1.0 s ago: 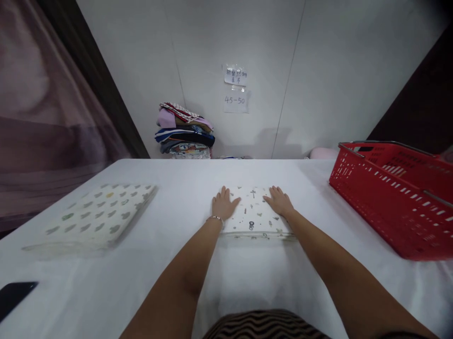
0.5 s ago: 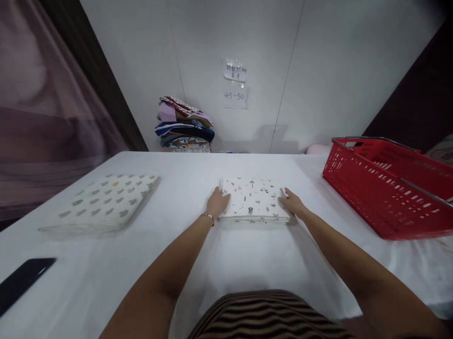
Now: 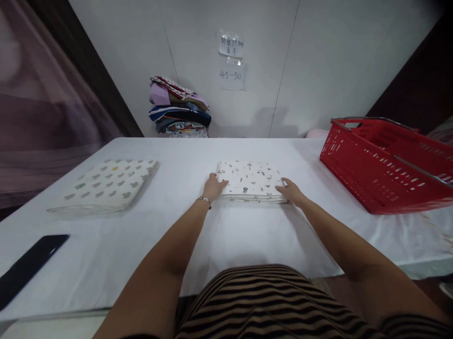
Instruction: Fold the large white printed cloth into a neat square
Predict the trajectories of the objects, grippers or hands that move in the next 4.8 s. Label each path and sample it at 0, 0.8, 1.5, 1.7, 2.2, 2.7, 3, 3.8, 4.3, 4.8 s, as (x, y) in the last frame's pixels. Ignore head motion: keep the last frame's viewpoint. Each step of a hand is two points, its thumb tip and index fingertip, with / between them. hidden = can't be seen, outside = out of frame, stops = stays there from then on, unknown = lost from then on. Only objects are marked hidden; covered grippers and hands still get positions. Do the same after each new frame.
left hand: (228, 182)/(217, 176) (243, 195)/(244, 194) (243, 198)/(244, 197) (241, 197)/(244, 195) (238, 197)/(241, 191) (230, 195)/(240, 192) (228, 196)/(239, 192) (215, 196)/(227, 192) (213, 198)/(227, 191) (231, 197)/(238, 189)
right hand: (276, 186)/(281, 179) (265, 196)/(261, 194) (263, 199)/(260, 197) (264, 199)/(260, 196) (265, 198)/(260, 196) (264, 199)/(259, 197) (264, 199)/(259, 197) stops

